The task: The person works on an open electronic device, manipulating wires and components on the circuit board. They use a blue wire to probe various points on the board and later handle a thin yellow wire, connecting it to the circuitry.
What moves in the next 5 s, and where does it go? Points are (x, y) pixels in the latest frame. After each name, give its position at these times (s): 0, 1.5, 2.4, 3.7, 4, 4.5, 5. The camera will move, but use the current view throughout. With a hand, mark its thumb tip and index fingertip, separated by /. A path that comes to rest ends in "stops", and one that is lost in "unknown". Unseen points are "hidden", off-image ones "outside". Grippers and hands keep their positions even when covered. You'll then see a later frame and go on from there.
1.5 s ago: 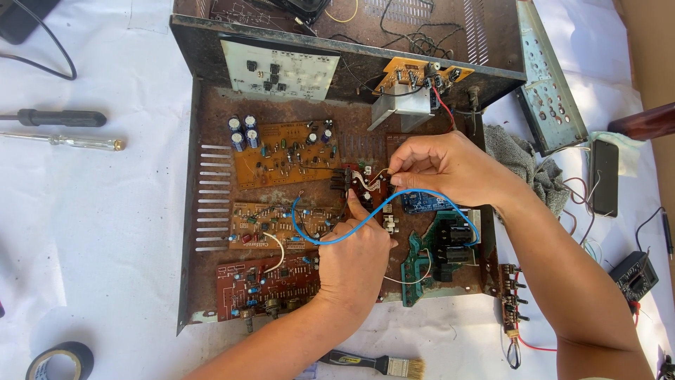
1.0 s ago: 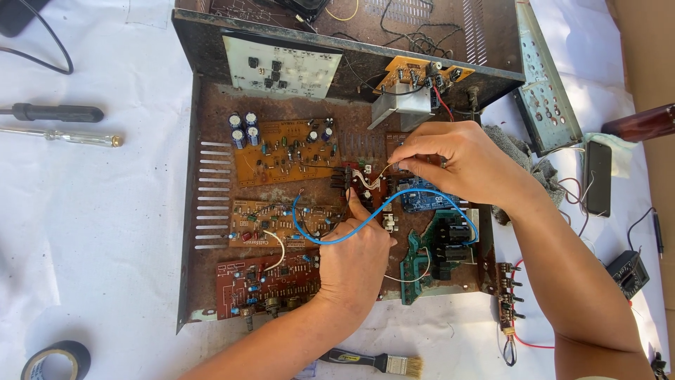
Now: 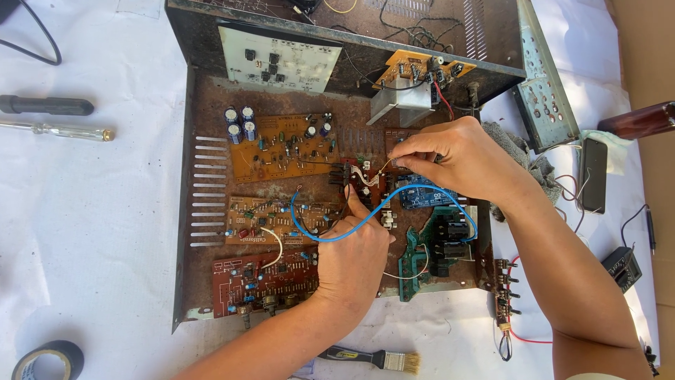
thin yellow wire: (385, 165) (371, 166) (374, 166) stops
left hand: (389, 235)/(347, 190) (382, 238)/(351, 201) (355, 227)/(350, 192) stops
right hand: (401, 165)/(389, 156) (384, 156)/(369, 157) (385, 158)/(367, 155) (390, 159)/(377, 154) stops

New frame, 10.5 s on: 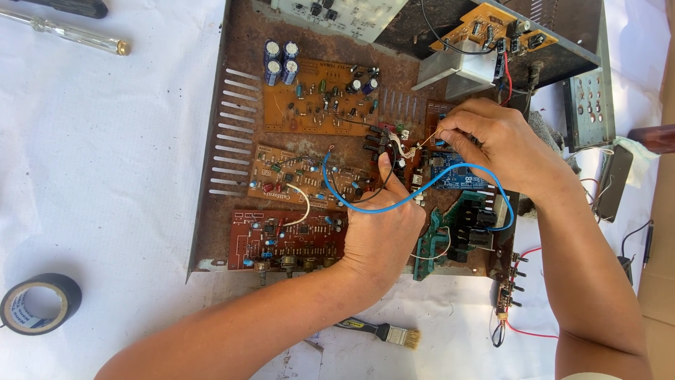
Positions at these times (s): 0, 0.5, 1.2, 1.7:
right hand: (444, 136)/(438, 131) (449, 132)/(439, 127) (454, 127)/(441, 122) (453, 127)/(445, 125)

